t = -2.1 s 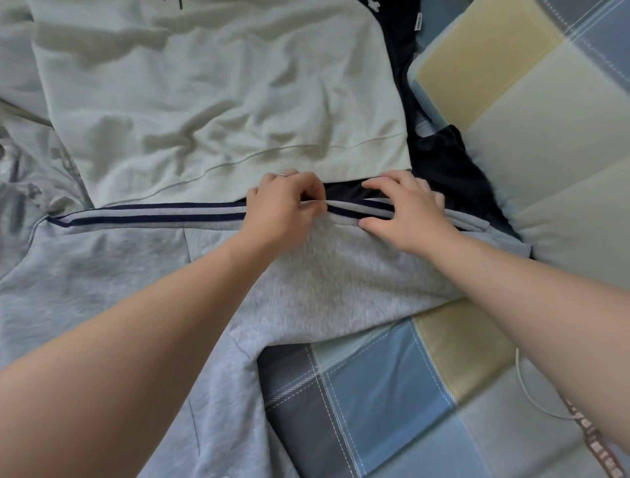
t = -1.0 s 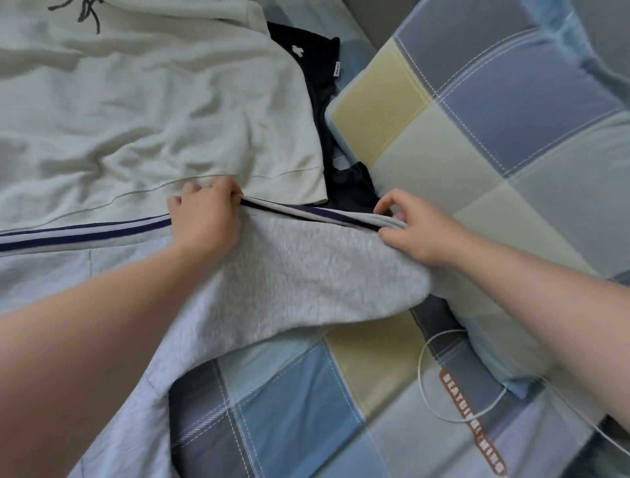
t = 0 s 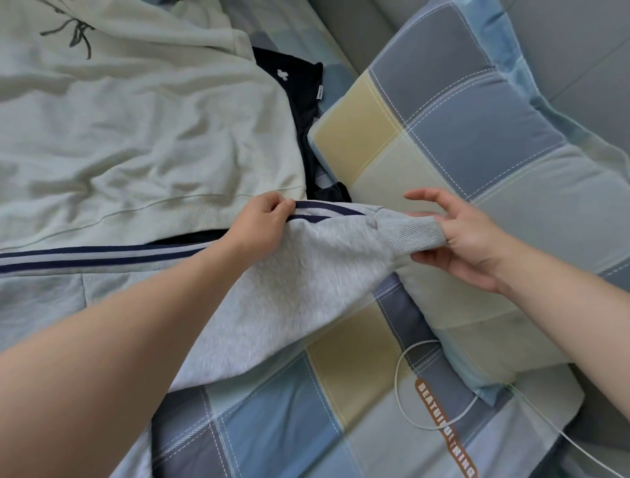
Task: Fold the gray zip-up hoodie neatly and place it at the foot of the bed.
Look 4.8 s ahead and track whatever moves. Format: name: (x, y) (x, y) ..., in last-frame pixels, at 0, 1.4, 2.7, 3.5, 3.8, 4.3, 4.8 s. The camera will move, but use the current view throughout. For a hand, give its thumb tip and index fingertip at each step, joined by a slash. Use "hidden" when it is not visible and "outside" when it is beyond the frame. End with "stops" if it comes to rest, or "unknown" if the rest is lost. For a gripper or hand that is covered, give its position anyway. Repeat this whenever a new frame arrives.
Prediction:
gray zip-up jacket with navy stripes: (256, 310) (276, 319) (146, 415) (146, 415) (146, 415) outside hidden
left hand: (290, 198)/(291, 218) (345, 234)/(347, 229) (242, 308)/(236, 275) outside outside outside unknown
right hand: (408, 233)/(400, 203) (420, 224)/(412, 200) (306, 282)/(321, 247) (187, 346)/(213, 301) outside outside unknown

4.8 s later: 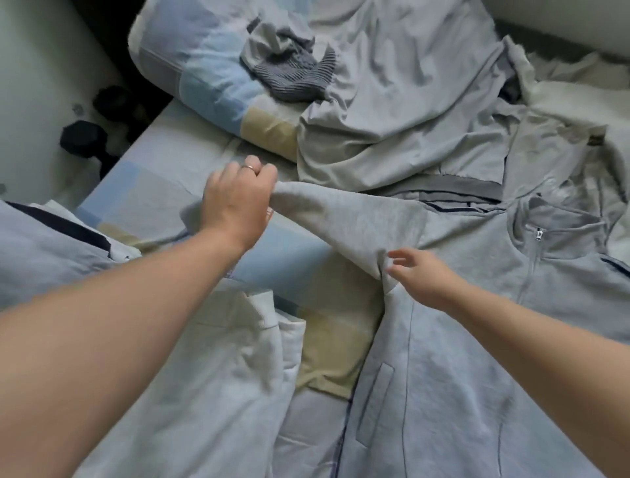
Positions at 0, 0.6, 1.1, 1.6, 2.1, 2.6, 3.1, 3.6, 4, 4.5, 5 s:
gray zip-up jacket with navy stripes: (472, 345) (406, 249) (408, 259) (394, 238) (389, 208) (380, 241) (395, 271) (435, 309) (441, 271) (597, 441) outside
left hand: (250, 196)/(259, 184) (232, 204)/(244, 198) (261, 222)/(251, 221) (246, 181)/(233, 177) (227, 201)/(218, 187) (192, 181)/(193, 171) (218, 227)/(226, 206) (218, 202)/(206, 205) (268, 149)/(298, 187) (605, 342)/outside outside
right hand: (386, 264)/(386, 250) (300, 206)/(303, 193) (309, 237)/(317, 224) (306, 220)/(315, 196) (299, 186)/(296, 185) (251, 191)/(256, 175) (238, 240)/(244, 234) (290, 231)/(295, 227) (320, 146)/(289, 165) outside outside

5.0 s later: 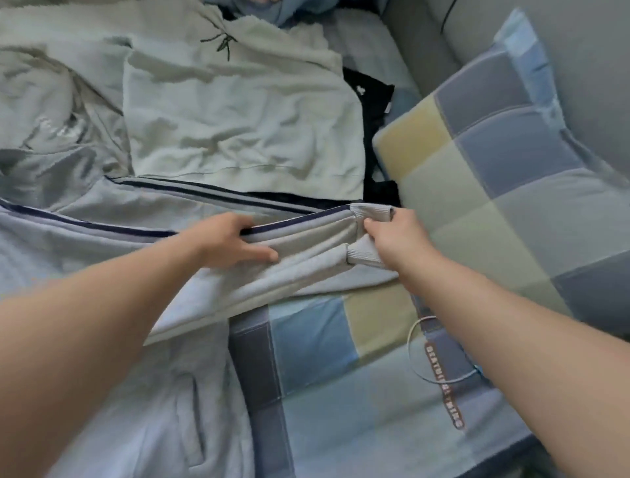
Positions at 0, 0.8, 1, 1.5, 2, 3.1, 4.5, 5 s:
gray zip-up jacket with navy stripes: (187, 306) (217, 245) (164, 257) (145, 345) (96, 383) (131, 387) (154, 351) (170, 332)
left hand: (279, 256)/(256, 242) (314, 231)/(313, 217) (250, 247)/(246, 224) (102, 439)/(85, 408) outside outside outside/(158, 437) (165, 463)/(154, 429)
right hand: (365, 221)/(359, 220) (398, 257)/(404, 234) (340, 271)/(340, 249) (184, 396)/(211, 381) outside outside (203, 455)/(221, 469) (208, 405)/(207, 405)

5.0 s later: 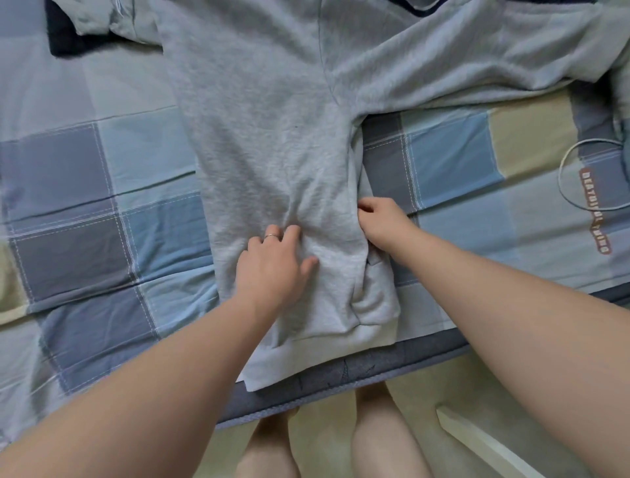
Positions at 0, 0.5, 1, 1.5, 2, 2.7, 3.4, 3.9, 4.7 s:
gray zip-up jacket with navy stripes: (290, 148) (294, 151) (296, 148) (294, 151) (295, 139) (291, 131) (291, 131) (291, 131) (299, 137)
left hand: (314, 254)/(294, 231) (314, 242)/(291, 229) (323, 245)/(298, 228) (319, 249)/(296, 231) (323, 220)/(309, 184) (307, 250)/(288, 210) (250, 118)/(96, 35) outside outside
right hand: (346, 210)/(342, 214) (363, 219)/(377, 235) (333, 229)/(335, 241) (389, 225)/(393, 237) (383, 197)/(400, 221) (377, 224)/(372, 184) outside outside outside

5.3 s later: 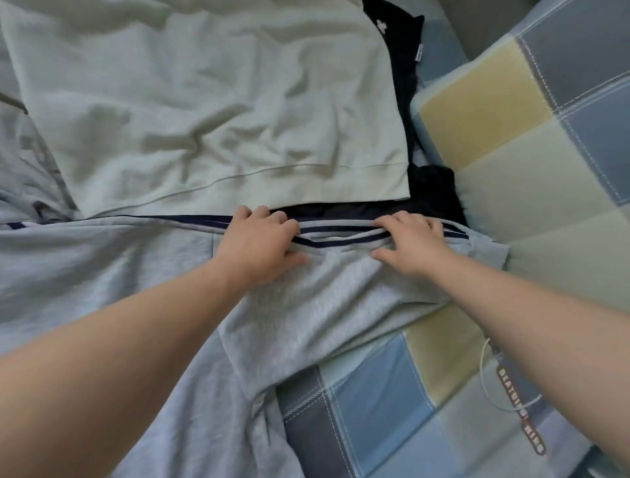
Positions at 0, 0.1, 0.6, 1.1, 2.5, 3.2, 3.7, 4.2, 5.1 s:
gray zip-up jacket with navy stripes: (236, 340) (237, 338) (258, 328) (254, 334) (255, 370) (255, 370) (255, 370) (196, 339) (231, 435)
left hand: (307, 250)/(292, 232) (319, 231)/(303, 228) (334, 219)/(319, 217) (334, 221)/(334, 213) (308, 260)/(309, 242) (49, 232)/(31, 198) (235, 282)/(236, 242) (375, 294)/(358, 255) (328, 254)/(366, 254)
right hand: (369, 250)/(372, 225) (377, 233)/(385, 230) (366, 255)/(360, 225) (411, 289)/(419, 245) (380, 259)/(382, 222) (146, 268)/(136, 219) (278, 274)/(263, 231) (434, 288)/(434, 300) (409, 306)/(391, 268)

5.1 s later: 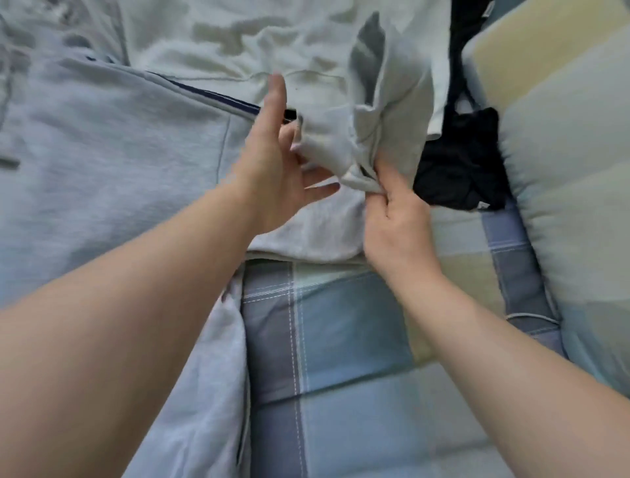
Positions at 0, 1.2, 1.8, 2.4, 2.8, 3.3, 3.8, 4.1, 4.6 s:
gray zip-up jacket with navy stripes: (197, 345) (161, 310) (169, 300) (166, 291) (166, 291) (166, 291) (166, 291) (162, 305) outside
left hand: (284, 86)/(342, 129) outside (2, 424)/(32, 390) (97, 274)/(81, 229) (98, 269)/(82, 223) (91, 470)/(75, 400) outside outside unknown
right hand: (378, 193)/(367, 148) outside/(19, 266) (138, 368)/(156, 307) (135, 252)/(149, 205) (139, 247)/(149, 200) (137, 393)/(163, 332) outside outside unknown

